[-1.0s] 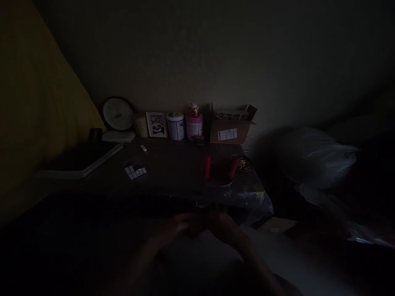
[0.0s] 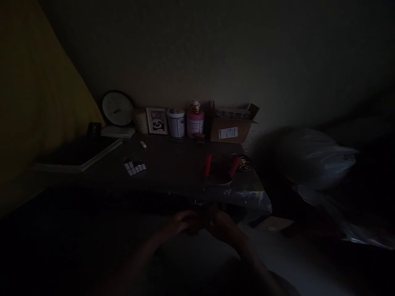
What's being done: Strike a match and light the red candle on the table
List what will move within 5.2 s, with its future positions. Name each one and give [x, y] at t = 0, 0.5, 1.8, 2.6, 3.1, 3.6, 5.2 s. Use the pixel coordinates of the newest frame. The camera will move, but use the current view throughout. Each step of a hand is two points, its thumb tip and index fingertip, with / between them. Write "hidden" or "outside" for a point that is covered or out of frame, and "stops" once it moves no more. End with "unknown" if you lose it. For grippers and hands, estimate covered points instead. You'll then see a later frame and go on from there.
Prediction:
small matchbox: [196, 222] [194, 213] [194, 211] [194, 205] [197, 204] [197, 207] hidden
wooden match: hidden [207, 204] [207, 203] [214, 197] hidden hidden hidden
left hand: [198, 222]/[202, 219] [192, 212]/[196, 207] [192, 216]/[194, 206] [195, 202]/[197, 196] [197, 201]/[200, 196] [198, 203]/[203, 196] [195, 209]/[199, 201]
right hand: [206, 220]/[200, 211] [210, 204]/[207, 205] [214, 199]/[213, 200] [217, 194]/[216, 197] [210, 203]/[207, 202] [211, 203]/[209, 202] unknown

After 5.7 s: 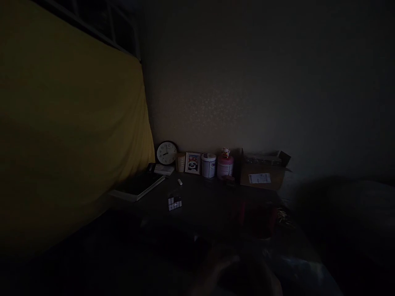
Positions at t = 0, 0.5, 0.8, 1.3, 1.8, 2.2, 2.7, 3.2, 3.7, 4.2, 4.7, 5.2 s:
small matchbox: hidden hidden hidden [230, 258] [231, 257] [230, 254] [225, 248] [223, 249] [224, 251] [223, 251] [224, 249] [222, 247]
wooden match: hidden hidden hidden hidden hidden [250, 246] [262, 242] [264, 243] [262, 244] [260, 242] [261, 241] [256, 218]
left hand: [234, 257]/[237, 250] [235, 256]/[237, 249] [234, 254]/[235, 247] [234, 253]/[235, 249] [232, 249]/[232, 247] [230, 250]/[230, 245] [223, 245]/[223, 244] [220, 241]/[224, 241] stops
right hand: [253, 257]/[244, 258] [251, 261]/[245, 263] [250, 262]/[245, 263] [251, 263]/[245, 260] [254, 261]/[247, 256] [256, 253]/[253, 246] [273, 248]/[270, 249] [272, 250]/[269, 249] [269, 249]/[266, 249] [269, 251]/[267, 251] [269, 249]/[266, 248] [263, 223]/[260, 223]

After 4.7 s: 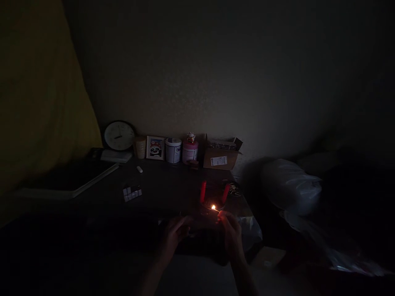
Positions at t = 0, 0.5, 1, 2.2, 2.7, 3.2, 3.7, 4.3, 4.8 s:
wooden match: [217, 210] [214, 193] [209, 182] [208, 181] [209, 180] [245, 196] [247, 194] hidden hidden
left hand: [184, 218]/[186, 217] [184, 218]/[185, 217] [184, 217]/[186, 215] [183, 218]/[185, 216] [184, 217]/[185, 218] [183, 219]/[185, 219] [184, 220]/[186, 221] [186, 220]/[187, 222] [191, 226]/[190, 228]
right hand: [222, 215]/[220, 214] [219, 196]/[217, 196] [214, 183]/[212, 187] [213, 183]/[212, 185] [213, 183]/[213, 185] [255, 194]/[253, 197] [252, 196]/[250, 197] [233, 178]/[232, 180] [231, 212]/[228, 220]

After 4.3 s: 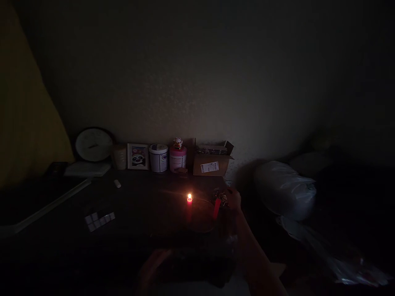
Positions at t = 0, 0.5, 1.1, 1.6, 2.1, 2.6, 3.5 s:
small matchbox: [169, 262] [169, 268] [173, 270] [172, 271] [171, 272] stops
left hand: [167, 253]/[168, 254] [173, 261]/[173, 262] [176, 274]/[174, 267] [164, 268]/[166, 268] [169, 268]/[169, 272] [168, 270]/[167, 276] [158, 284]/[164, 276]
right hand: [225, 188]/[224, 189] [223, 238]/[220, 247] [174, 278]/[175, 273] [174, 276]/[176, 266] [171, 281]/[172, 269] stops

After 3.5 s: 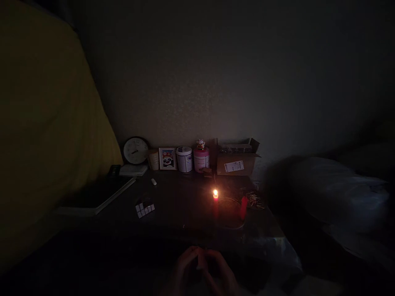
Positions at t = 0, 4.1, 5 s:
small matchbox: [201, 259] [204, 263] [207, 279]
left hand: [193, 267]/[197, 262] [196, 254]/[203, 249] [205, 262]/[213, 258]
right hand: [203, 265]/[201, 257] [209, 269]/[206, 259] [218, 260]/[216, 263]

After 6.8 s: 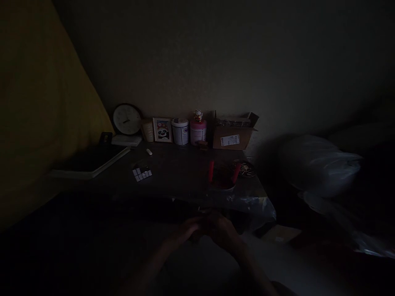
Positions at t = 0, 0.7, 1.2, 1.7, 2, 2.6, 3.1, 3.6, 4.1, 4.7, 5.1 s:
small matchbox: [197, 229] [194, 220] [193, 217] [192, 217] [192, 217] [192, 217] [195, 214] [200, 214] [199, 211] stops
wooden match: hidden [214, 206] [210, 209] [207, 209] [206, 211] hidden hidden hidden [213, 206] stops
left hand: [202, 223]/[208, 220] [195, 212]/[201, 204] [193, 209]/[198, 201] [192, 208]/[196, 201] [191, 209]/[195, 200] [190, 202]/[192, 206] [196, 204]/[198, 205] [203, 210]/[205, 203] [200, 207]/[202, 202] stops
right hand: [206, 225]/[200, 221] [215, 208]/[213, 208] [212, 209]/[212, 209] [210, 209]/[210, 210] [209, 211]/[209, 211] [198, 223]/[196, 224] [200, 221]/[197, 220] [210, 213]/[210, 211] [219, 202]/[218, 203] [221, 202]/[218, 204] [219, 204]/[217, 207]

